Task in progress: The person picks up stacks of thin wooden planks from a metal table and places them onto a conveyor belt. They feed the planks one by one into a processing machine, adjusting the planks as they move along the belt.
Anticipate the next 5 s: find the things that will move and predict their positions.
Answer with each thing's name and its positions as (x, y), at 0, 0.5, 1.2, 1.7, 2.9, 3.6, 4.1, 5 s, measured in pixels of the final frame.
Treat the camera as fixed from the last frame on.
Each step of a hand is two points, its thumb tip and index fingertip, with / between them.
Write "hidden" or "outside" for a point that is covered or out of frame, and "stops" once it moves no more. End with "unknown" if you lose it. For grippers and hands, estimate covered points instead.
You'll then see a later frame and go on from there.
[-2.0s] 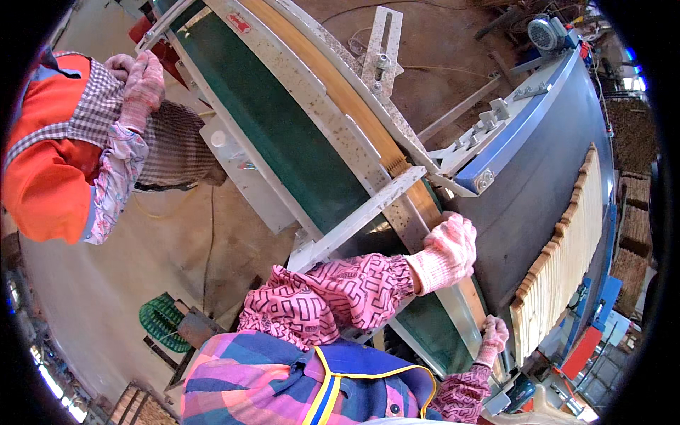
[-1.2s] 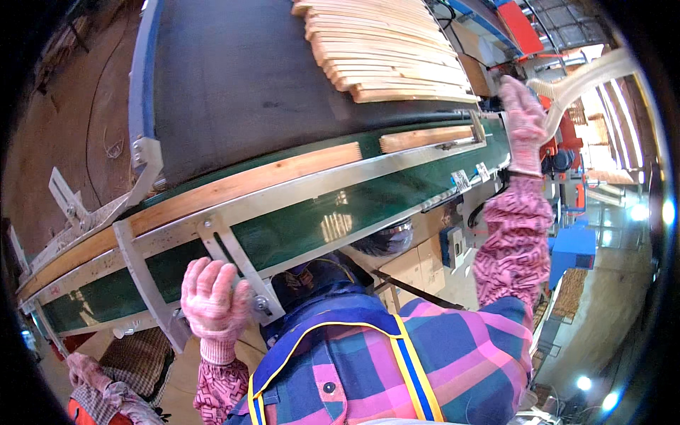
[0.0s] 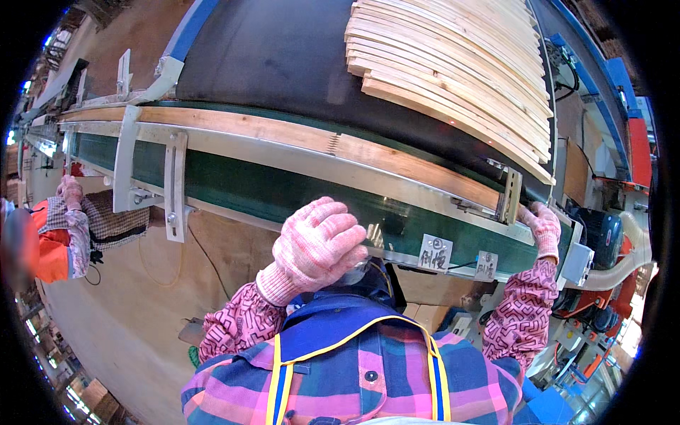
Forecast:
finger-jointed wooden plank: (234, 124) (234, 124) (219, 125) (220, 125) (225, 120) (233, 119) (234, 119) (240, 117)
finger-jointed wooden plank: (433, 174) (439, 180) (436, 194) (438, 202) (442, 188) (436, 180) (435, 178) (437, 174)
left hand: (360, 250)/(362, 234) (310, 134)/(325, 123) (302, 145)/(322, 121) (295, 149)/(316, 121) (300, 150)/(316, 123) (321, 155)/(325, 126) (323, 157)/(324, 127) (329, 154)/(328, 127)
right hand: (522, 211)/(532, 209) (524, 214)/(532, 208) (527, 215)/(533, 210) (558, 207)/(550, 206) (549, 217)/(552, 203) stops

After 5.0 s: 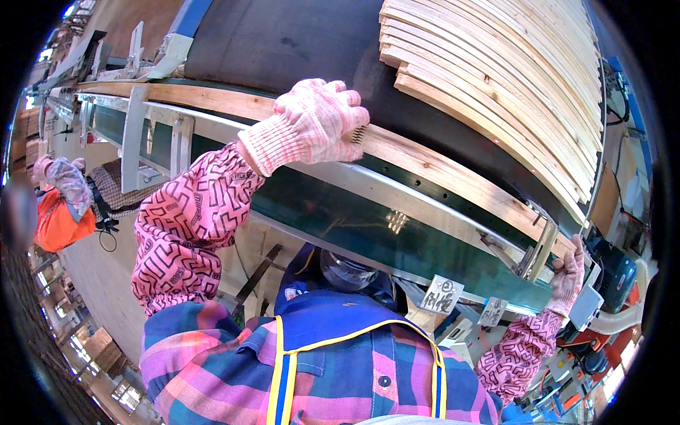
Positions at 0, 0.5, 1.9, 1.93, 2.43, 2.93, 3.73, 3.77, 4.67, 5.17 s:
finger-jointed wooden plank: (250, 105) (249, 107) (227, 118) (227, 118) (227, 118) (227, 118) hidden hidden hidden hidden
finger-jointed wooden plank: (470, 185) (468, 186) (461, 195) (464, 199) (509, 227) (509, 227) hidden hidden hidden hidden
left hand: (353, 151)/(354, 119) (353, 153)/(361, 119) (323, 138)/(335, 110) (327, 141)/(340, 115) (359, 257)/(369, 245) (545, 340)/(559, 342) (526, 323)/(532, 322) (525, 323)/(530, 321) (453, 327)/(456, 325) (451, 344)/(456, 343)
right hand: (570, 252)/(574, 237) (571, 252)/(574, 237) (543, 239)/(543, 241) (542, 241)/(541, 243) (594, 314)/(596, 310) (587, 303)/(587, 304) (536, 292)/(541, 292) (535, 292)/(539, 292) (461, 306)/(462, 303) (451, 320)/(454, 313)

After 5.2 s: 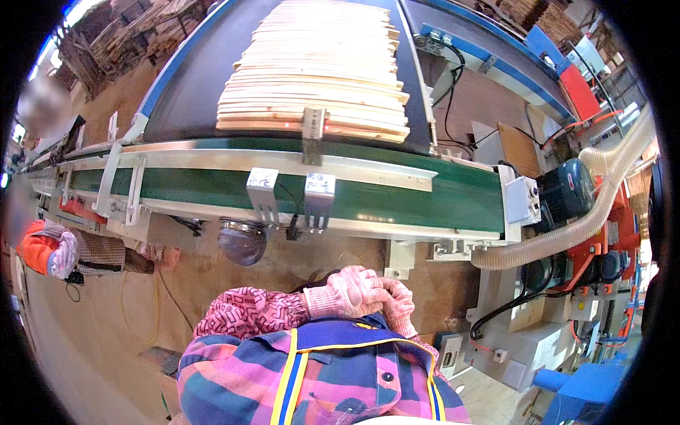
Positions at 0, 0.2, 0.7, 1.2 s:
left hand: (378, 305)/(381, 299) (397, 323)/(400, 318) (437, 363)/(438, 358) (446, 355)/(447, 350)
right hand: (373, 290)/(374, 284) (391, 306)/(391, 300) (444, 349)/(447, 340) (444, 340)/(444, 333)

